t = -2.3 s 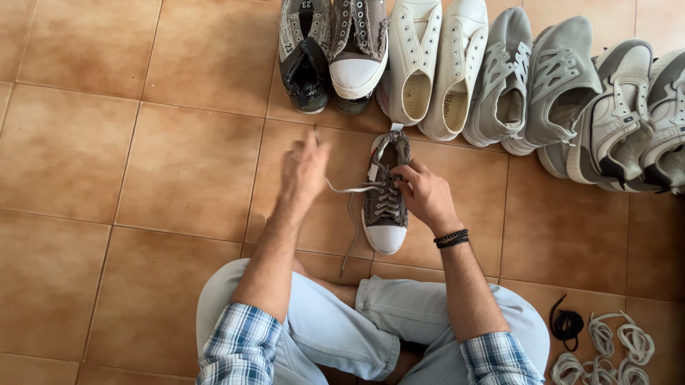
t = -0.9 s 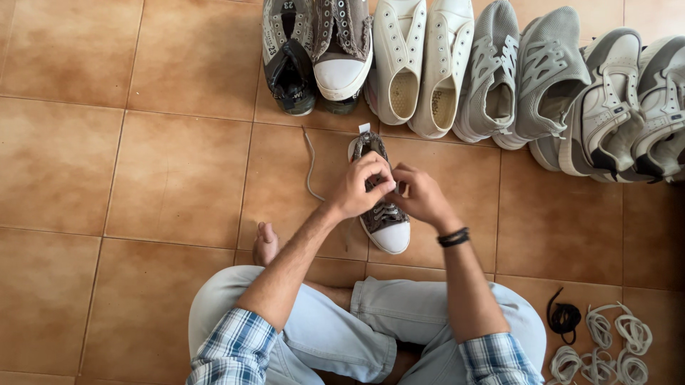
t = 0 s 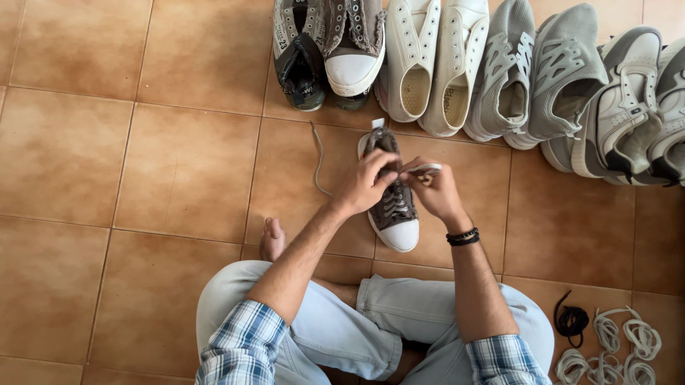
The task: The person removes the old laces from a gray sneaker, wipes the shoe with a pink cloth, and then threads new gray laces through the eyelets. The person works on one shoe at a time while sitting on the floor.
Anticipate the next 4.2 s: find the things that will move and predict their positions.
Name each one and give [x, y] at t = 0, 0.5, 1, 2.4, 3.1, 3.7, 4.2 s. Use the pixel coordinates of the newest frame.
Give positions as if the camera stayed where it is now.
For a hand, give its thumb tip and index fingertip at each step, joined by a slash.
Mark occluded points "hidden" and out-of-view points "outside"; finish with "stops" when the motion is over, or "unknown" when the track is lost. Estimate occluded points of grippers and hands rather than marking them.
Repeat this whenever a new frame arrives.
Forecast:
gray canvas sneaker with white toe cap: [389, 190] [392, 188] [394, 188] [384, 178] [385, 178] [384, 197] [380, 203]
light gray shoelace: [396, 196] [400, 190] [402, 191] [398, 184] [389, 190] [386, 211] [364, 226]
left hand: [395, 176]/[398, 165] [388, 182]/[388, 175] [388, 194]/[388, 180] [390, 199]/[391, 197] [387, 191]/[383, 190] [381, 204]/[381, 204] [353, 231]/[352, 230]
right hand: [403, 176]/[403, 174] [467, 163]/[496, 133] [427, 170]/[423, 153] [400, 179]/[395, 187] [385, 204]/[381, 205] [366, 243]/[372, 248] [372, 228]/[367, 230]

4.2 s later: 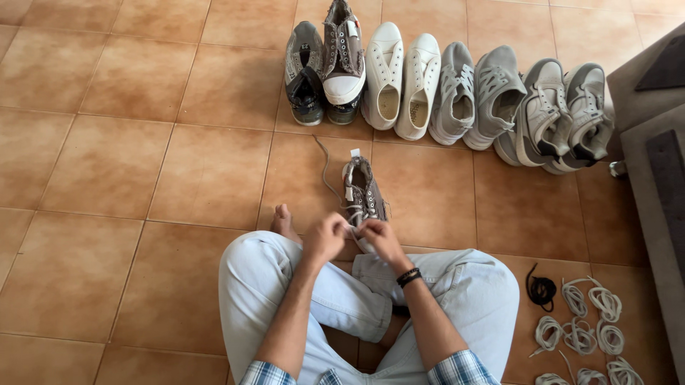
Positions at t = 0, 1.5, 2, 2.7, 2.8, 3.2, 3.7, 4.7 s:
light gray shoelace: [353, 222] [361, 216] [366, 219] [379, 223] [379, 223] [378, 207] [375, 209] [375, 214]
left hand: [345, 224]/[344, 224] [373, 217]/[369, 221] [368, 214]/[375, 217] [381, 214]/[387, 219] [387, 217]/[390, 218] [365, 217]/[363, 209] [361, 217]/[362, 207] [370, 232]/[370, 227]
right hand: [361, 228]/[356, 231] [387, 220]/[380, 217] [386, 238]/[385, 241] [407, 251]/[410, 255] [438, 222]/[431, 221] [386, 207]/[390, 184] [368, 210]/[372, 181] [377, 214]/[375, 221]

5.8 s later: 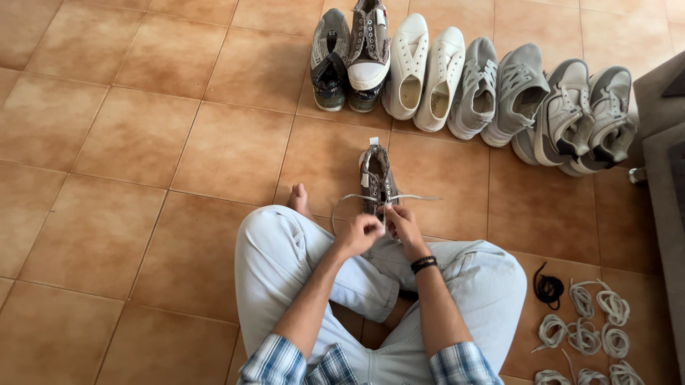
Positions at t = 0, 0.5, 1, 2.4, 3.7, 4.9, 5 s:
light gray shoelace: [382, 210] [363, 214] [355, 207] [374, 203] [387, 193] [397, 188] [397, 188]
left hand: [382, 229]/[380, 227] [368, 212]/[364, 214] [340, 208]/[336, 209] [355, 196]/[362, 191] [384, 194]/[381, 189] [374, 196]/[377, 191] [374, 199]/[376, 191]
right hand: [388, 208]/[381, 216] [361, 238]/[359, 241] [373, 215]/[371, 211] [388, 202]/[387, 199] [397, 188]/[388, 187] [433, 171]/[426, 171] [450, 165]/[443, 166]

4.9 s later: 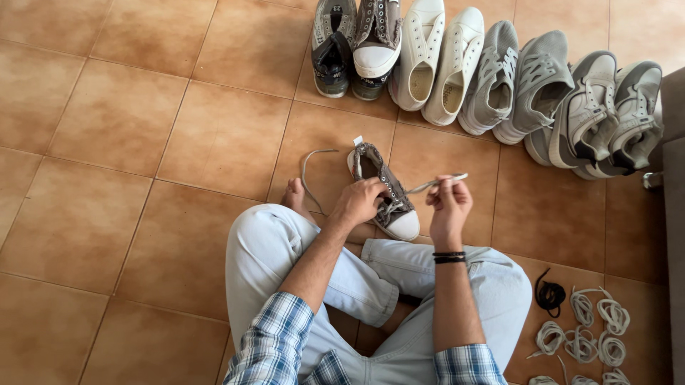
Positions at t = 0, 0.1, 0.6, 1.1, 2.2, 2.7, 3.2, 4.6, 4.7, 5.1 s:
gray canvas sneaker with white toe cap: [383, 191] [381, 191] [376, 188] [383, 188] [378, 203] [378, 203] [372, 199] stops
light gray shoelace: [407, 194] [406, 194] [399, 199] [401, 199] [385, 219] [375, 237] [314, 204] [387, 210] [394, 210] [394, 203]
left hand: [380, 200]/[384, 194] [381, 202]/[383, 194] [379, 205]/[380, 204] [392, 219]/[388, 215] [382, 240]/[381, 241] [375, 237]/[376, 238] [370, 213]/[372, 202] [386, 214]/[383, 209] [392, 205]/[385, 203] [397, 206]/[398, 204]
right hand: [449, 178]/[440, 178] [467, 173]/[460, 173] [395, 210]/[392, 202] [398, 202]/[394, 209] [399, 232]/[391, 244] [401, 240]/[403, 237] [390, 214]/[389, 211] [396, 211]/[399, 205] [395, 213]/[400, 207] [387, 210]/[386, 208]

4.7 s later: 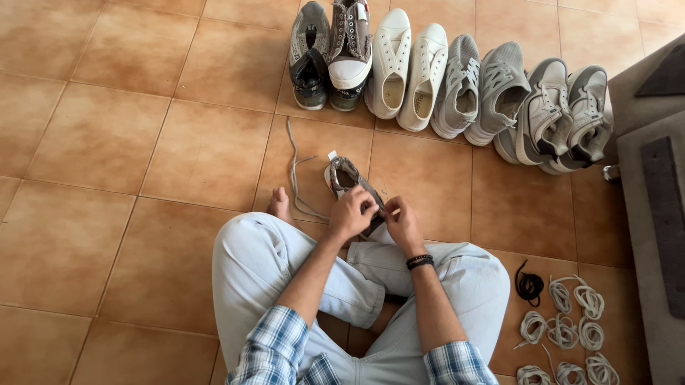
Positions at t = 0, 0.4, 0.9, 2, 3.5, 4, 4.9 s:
light gray shoelace: [379, 211] [379, 204] [375, 208] [394, 200] [384, 215] [384, 216] [378, 234]
left hand: [377, 206]/[371, 205] [382, 207]/[382, 205] [373, 207]/[369, 204] [383, 210]/[382, 207] [379, 216]/[372, 215] [378, 216]/[375, 221] [382, 221]/[385, 226]
right hand: [381, 215]/[385, 209] [374, 212]/[372, 210] [377, 217]/[378, 210] [419, 189]/[411, 190] [387, 220]/[386, 216] [387, 217]/[380, 224] [377, 259]/[373, 263]

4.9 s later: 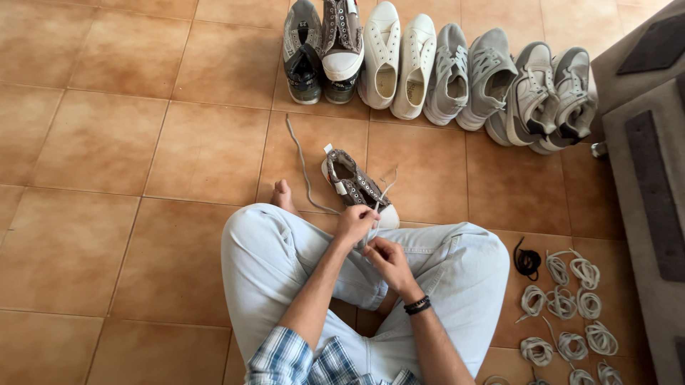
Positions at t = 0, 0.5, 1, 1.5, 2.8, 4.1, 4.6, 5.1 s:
light gray shoelace: [371, 225] [371, 224] [409, 226] [376, 242] [385, 294] [402, 283] [391, 255] [389, 253]
left hand: [375, 212]/[378, 217] [368, 243]/[375, 248] [353, 216]/[353, 213] [384, 281]/[377, 280] [398, 278]/[397, 292] [400, 285]/[407, 299] [384, 282]/[417, 247] [383, 277]/[410, 245]
right hand: [372, 249]/[368, 253] [384, 231]/[379, 240] [474, 184]/[466, 181] [380, 232]/[369, 238] [433, 261]/[429, 262] [418, 265]/[422, 266] [405, 295]/[408, 299] [403, 300]/[403, 303]

